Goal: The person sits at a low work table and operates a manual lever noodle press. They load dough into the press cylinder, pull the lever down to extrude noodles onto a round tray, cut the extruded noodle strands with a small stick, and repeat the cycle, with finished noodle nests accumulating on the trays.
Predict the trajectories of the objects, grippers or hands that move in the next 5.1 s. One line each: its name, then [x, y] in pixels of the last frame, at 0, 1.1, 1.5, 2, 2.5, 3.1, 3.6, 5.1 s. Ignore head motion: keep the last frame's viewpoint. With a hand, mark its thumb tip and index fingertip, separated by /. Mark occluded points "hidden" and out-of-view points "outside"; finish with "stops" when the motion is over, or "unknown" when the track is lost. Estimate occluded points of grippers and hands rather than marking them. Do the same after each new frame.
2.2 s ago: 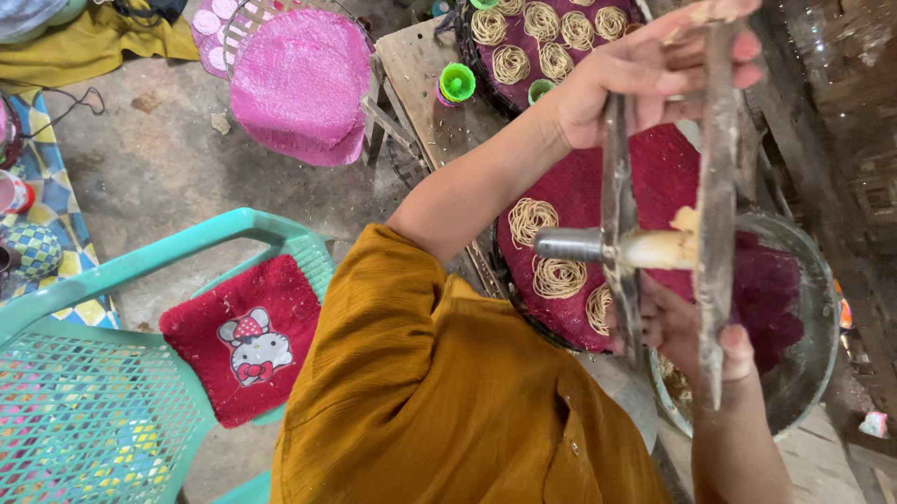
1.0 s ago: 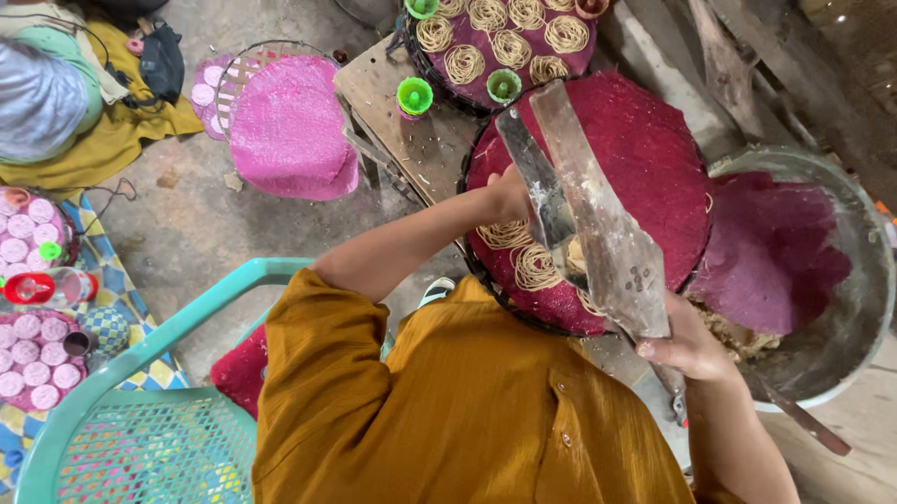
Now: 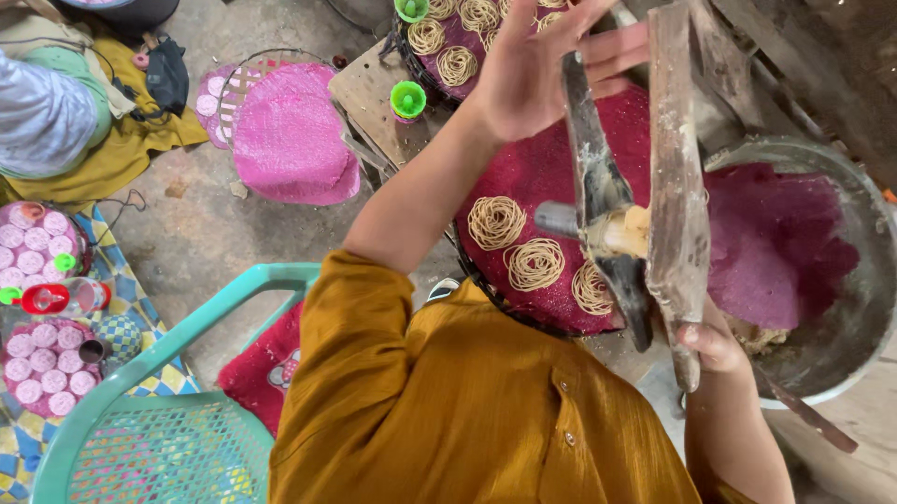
noodle press metal cylinder with dark handles: [603, 224] [616, 215] [598, 217] [600, 191] [661, 226] [642, 228] [619, 218] [684, 282]
wooden press plunger with white piston: [677, 217] [673, 205] [649, 202] [642, 191] [720, 222] [691, 229] [663, 220] [727, 278]
left hand: outside outside outside outside outside outside outside [700, 30]/[782, 35]
right hand: [690, 333]/[645, 263] [700, 297]/[668, 279] [672, 297]/[652, 276] [656, 273]/[646, 248] [735, 292]/[693, 279] [705, 314]/[690, 306] [673, 305]/[665, 297] [742, 343]/[730, 339]

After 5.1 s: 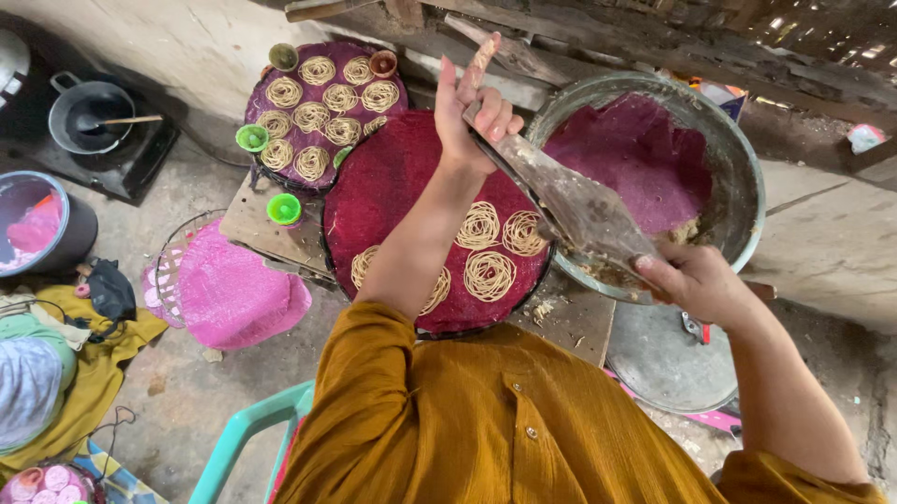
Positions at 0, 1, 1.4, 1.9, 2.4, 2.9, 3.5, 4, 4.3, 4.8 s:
noodle press metal cylinder with dark handles: [558, 235] [603, 219] [694, 250] [629, 222] [313, 306] [262, 338] [291, 320] [294, 321] [284, 325] [289, 316]
wooden press plunger with white piston: [586, 214] [635, 209] [724, 237] [659, 200] [310, 288] [253, 355] [290, 333] [296, 335] [285, 341] [281, 335]
coiled noodle nest: [367, 266] [367, 266] [367, 266] [367, 266] [367, 266] [367, 266] [367, 266] [367, 266] [373, 278] [551, 205]
coiled noodle nest: [426, 229] [426, 229] [426, 229] [426, 229] [426, 229] [446, 223] [447, 231] [486, 221] [513, 214] [565, 201]
left hand: [436, 55]/[493, 28] [377, 113]/[428, 85] [223, 313]/[219, 274] [339, 283]/[338, 238] [343, 281]/[321, 266] [293, 323]/[275, 311] [322, 311]/[305, 299] [326, 314]/[310, 301] [322, 318]/[305, 305] [326, 316]/[311, 299]
right hand: [638, 258]/[637, 259] [677, 274]/[650, 276] [718, 312]/[701, 318] [665, 292]/[649, 291] [463, 215]/[447, 191] [460, 214]/[451, 197] [458, 235]/[446, 222] [395, 260]/[381, 239] [398, 291]/[379, 264] [570, 219]/[563, 187]

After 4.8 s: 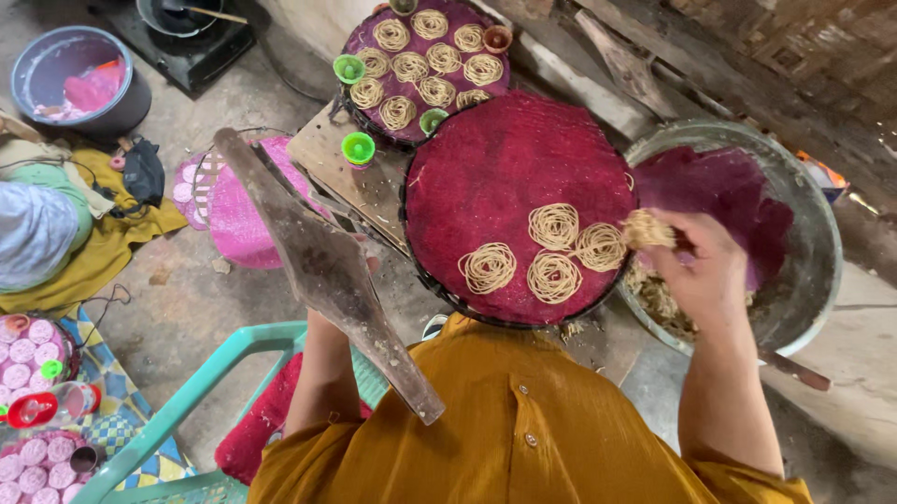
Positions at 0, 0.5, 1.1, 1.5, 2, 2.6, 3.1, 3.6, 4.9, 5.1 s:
noodle press metal cylinder with dark handles: [336, 252] [540, 229] [708, 284] [665, 266] [613, 207] [613, 210] [613, 214] [623, 216] [565, 213] [633, 239]
wooden press plunger with white piston: [324, 267] [571, 224] [832, 309] [871, 320] [722, 269] [722, 246] [718, 250] [722, 254] [616, 281] [643, 288]
wooden-handled dough spatula: [782, 364] [782, 364] [782, 364] [782, 364] [754, 377] [699, 384] [739, 350] [735, 352] [751, 355] [808, 338]
left hand: [371, 264]/[360, 243] [565, 252]/[547, 216] [662, 268]/[677, 258] [672, 295]/[702, 270] [660, 237]/[667, 202] [660, 241]/[680, 204] [660, 248]/[682, 209] [667, 246]/[690, 200] [601, 256]/[608, 227] [633, 257]/[634, 235]
right hand: [647, 250]/[653, 217] [692, 269]/[707, 234] [817, 295]/[883, 263] outside [721, 354]/[727, 355] [679, 359]/[679, 372] [729, 345]/[730, 349] [708, 347]/[716, 353] [770, 368]/[756, 353] [833, 367]/[820, 337]

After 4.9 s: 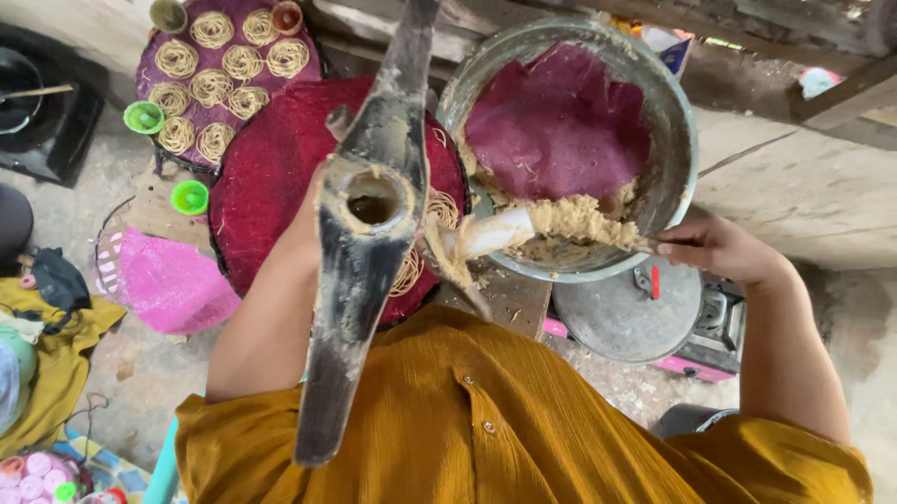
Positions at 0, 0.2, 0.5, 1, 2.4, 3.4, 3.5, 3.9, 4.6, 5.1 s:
noodle press metal cylinder with dark handles: [370, 203] [464, 195] [513, 187] [510, 134] [540, 127] [536, 142] [520, 133] [544, 153] [505, 120] [396, 85]
wooden press plunger with white piston: [451, 249] [493, 240] [530, 237] [527, 196] [560, 226] [523, 213] [517, 216] [513, 219] [523, 219] [497, 225]
wooden-handled dough spatula: [652, 245] [685, 217] [676, 171] [648, 180] [585, 169] [612, 199] [607, 222] [623, 201] [616, 223] [619, 195]
left hand: [425, 231]/[424, 198] [469, 214]/[465, 189] [507, 205]/[514, 169] [499, 153]/[492, 130] [533, 135]/[528, 110] [520, 149]/[520, 132] [514, 138]/[516, 124] [523, 162]/[523, 139] [515, 126]/[515, 89] [434, 137]/[451, 110]
right hand: [664, 256]/[653, 243] [705, 241]/[691, 212] [687, 192]/[687, 152] [653, 179]/[652, 168] [594, 189]/[596, 180] [608, 208]/[625, 200] [607, 226]/[624, 215] [635, 212]/[654, 200] [620, 232]/[640, 221] [617, 196]/[628, 184]

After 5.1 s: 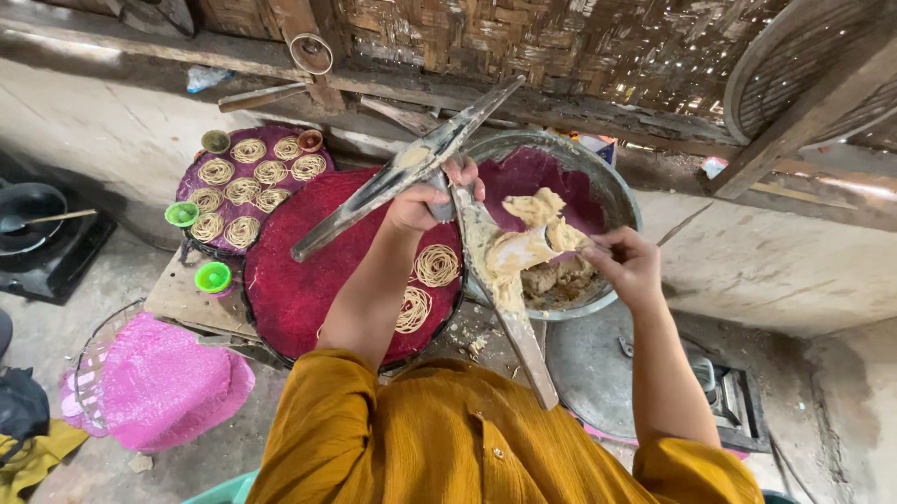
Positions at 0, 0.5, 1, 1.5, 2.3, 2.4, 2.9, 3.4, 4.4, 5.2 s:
noodle press metal cylinder with dark handles: [415, 162] [386, 150] [523, 223] [359, 165] [370, 295] [374, 285] [385, 277] [352, 271] [364, 259] [384, 257]
wooden press plunger with white piston: [496, 263] [491, 228] [564, 185] [454, 169] [467, 229] [465, 218] [388, 243] [393, 208] [390, 228] [402, 229]
wooden-handled dough spatula: [589, 246] [581, 284] [643, 223] [606, 268] [563, 280] [557, 282] [514, 295] stops
left hand: [442, 198]/[455, 177] [425, 168]/[435, 141] [526, 227]/[530, 192] [370, 157]/[382, 129] [398, 311]/[388, 270] [394, 308]/[380, 278] [391, 296]/[382, 271] [238, 208]/[237, 98] [205, 156]/[239, 156] [249, 159]/[283, 147]
right hand: [588, 250]/[594, 241] [583, 290]/[591, 286] [638, 227]/[656, 230] [594, 267]/[603, 261] [483, 268]/[466, 187] [468, 279]/[473, 184] [412, 334]/[401, 241] [491, 249]/[433, 274] [476, 270]/[466, 268] [478, 277]/[475, 263]

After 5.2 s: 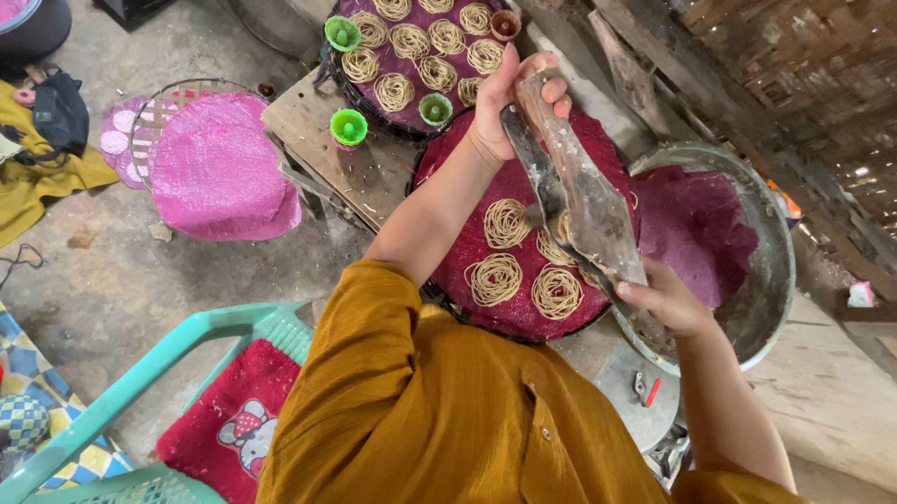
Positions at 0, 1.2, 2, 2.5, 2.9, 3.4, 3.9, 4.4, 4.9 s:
noodle press metal cylinder with dark handles: [555, 221] [482, 236] [497, 222] [485, 166] [483, 164] [454, 159] [498, 184] [685, 254] [723, 314]
wooden press plunger with white piston: [594, 207] [522, 219] [535, 212] [514, 144] [512, 143] [493, 148] [529, 174] [718, 261] [756, 320]
left hand: [505, 39]/[555, 51] [346, 60]/[407, 16] [394, 66]/[448, 35] outside outside outside outside [345, 170]/[354, 153] [392, 228]/[390, 203]
right hand: [624, 290]/[612, 265] [585, 287]/[570, 275] [608, 283]/[583, 267] [572, 195]/[558, 224] [573, 205]/[563, 219] [547, 212]/[543, 197] [576, 237]/[572, 219] [724, 327]/[658, 300] [744, 388]/[698, 363]

